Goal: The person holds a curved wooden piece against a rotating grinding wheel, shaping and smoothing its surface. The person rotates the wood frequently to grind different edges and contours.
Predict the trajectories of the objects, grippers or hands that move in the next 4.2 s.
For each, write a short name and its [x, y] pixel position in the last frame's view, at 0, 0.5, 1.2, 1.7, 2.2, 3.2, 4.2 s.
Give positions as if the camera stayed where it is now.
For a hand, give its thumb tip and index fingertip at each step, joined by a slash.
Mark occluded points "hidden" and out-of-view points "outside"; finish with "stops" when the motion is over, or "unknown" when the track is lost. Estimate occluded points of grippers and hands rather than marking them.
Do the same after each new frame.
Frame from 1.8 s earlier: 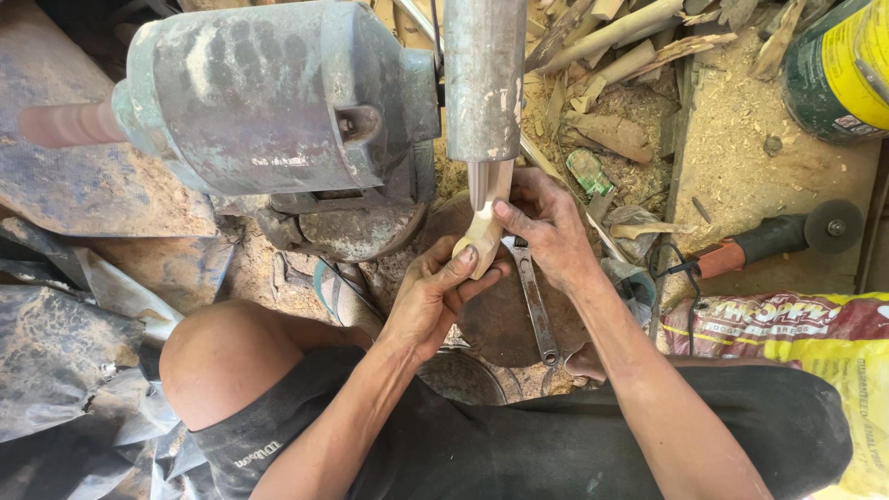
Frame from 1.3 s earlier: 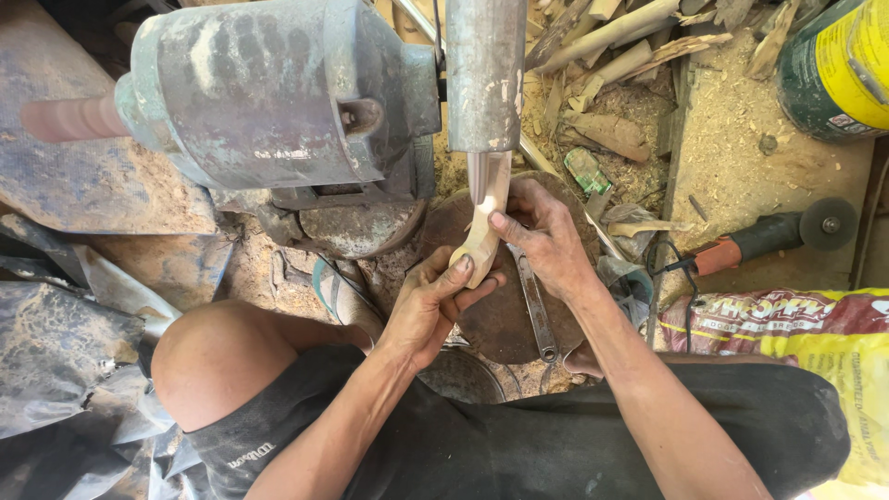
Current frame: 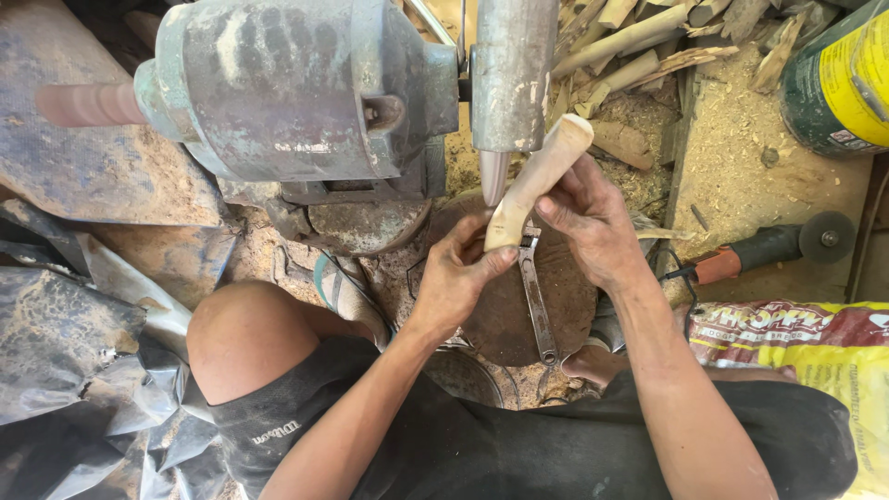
curved pale wooden handle: [532, 183] [522, 176] [513, 191] [513, 199] [531, 202] [531, 186] [526, 193]
left hand: [514, 253]/[500, 213] [502, 222]/[505, 204] [490, 228]/[497, 218] [482, 243]/[493, 237] [501, 243]/[508, 225] [494, 214]/[507, 204] [487, 225]/[501, 217]
right hand: [538, 206]/[543, 147] [525, 180]/[538, 123] [517, 191]/[519, 148] [509, 212]/[514, 169] [552, 195]/[534, 171] [546, 161]/[531, 141] [533, 177]/[524, 152]

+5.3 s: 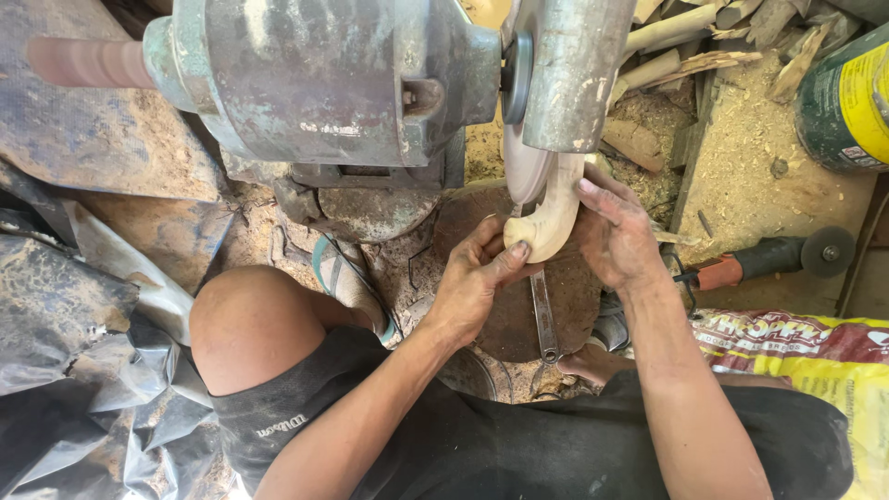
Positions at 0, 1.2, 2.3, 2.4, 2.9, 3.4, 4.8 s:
curved pale wooden handle: [561, 203] [545, 200] [527, 247] [528, 267] [502, 305] [517, 328] [503, 234]
left hand: [525, 248]/[526, 219] [503, 224]/[512, 216] [486, 293]/[477, 263] [485, 307]/[475, 259] [443, 283]/[458, 255] [500, 272]/[506, 275] [473, 223]/[516, 225]
right hand: [585, 184]/[564, 162] [560, 175]/[545, 151] [538, 262]/[525, 230] [562, 264]/[553, 225] [530, 362]/[521, 310] [535, 306]/[524, 244] [545, 208]/[551, 163]

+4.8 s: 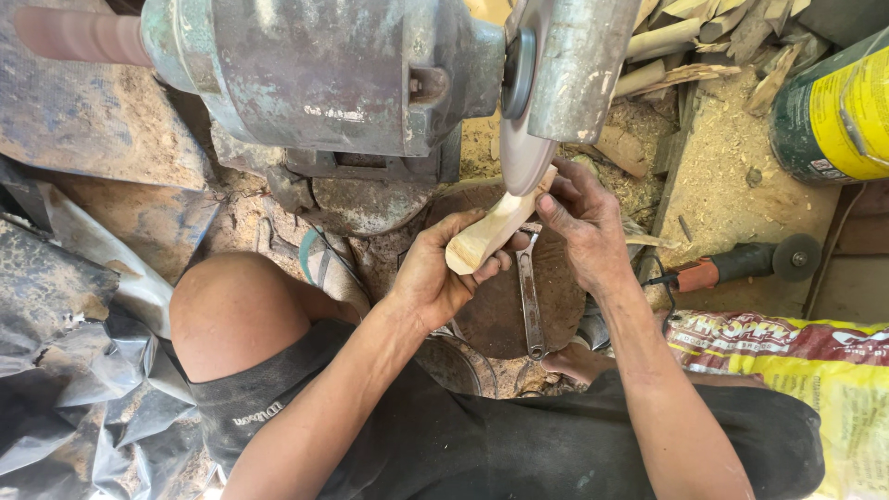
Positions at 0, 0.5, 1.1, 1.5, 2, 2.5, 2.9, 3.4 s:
curved pale wooden handle: [497, 225] [494, 230] [524, 245] [532, 231] [552, 203] [587, 176] [586, 165] [551, 184]
left hand: [470, 212]/[511, 216] [465, 220]/[505, 220] [507, 263]/[516, 243] [494, 240]/[489, 228] [478, 212]/[500, 210] [522, 213]/[527, 205] [521, 205]/[522, 203] [484, 211]/[496, 212]
right hand: [540, 200]/[546, 157] [535, 212]/[540, 167] [576, 237]/[567, 184] [580, 211]/[578, 178] [577, 206]/[601, 142] [613, 173]/[635, 122] [604, 163]/[634, 102] [550, 187]/[586, 128]

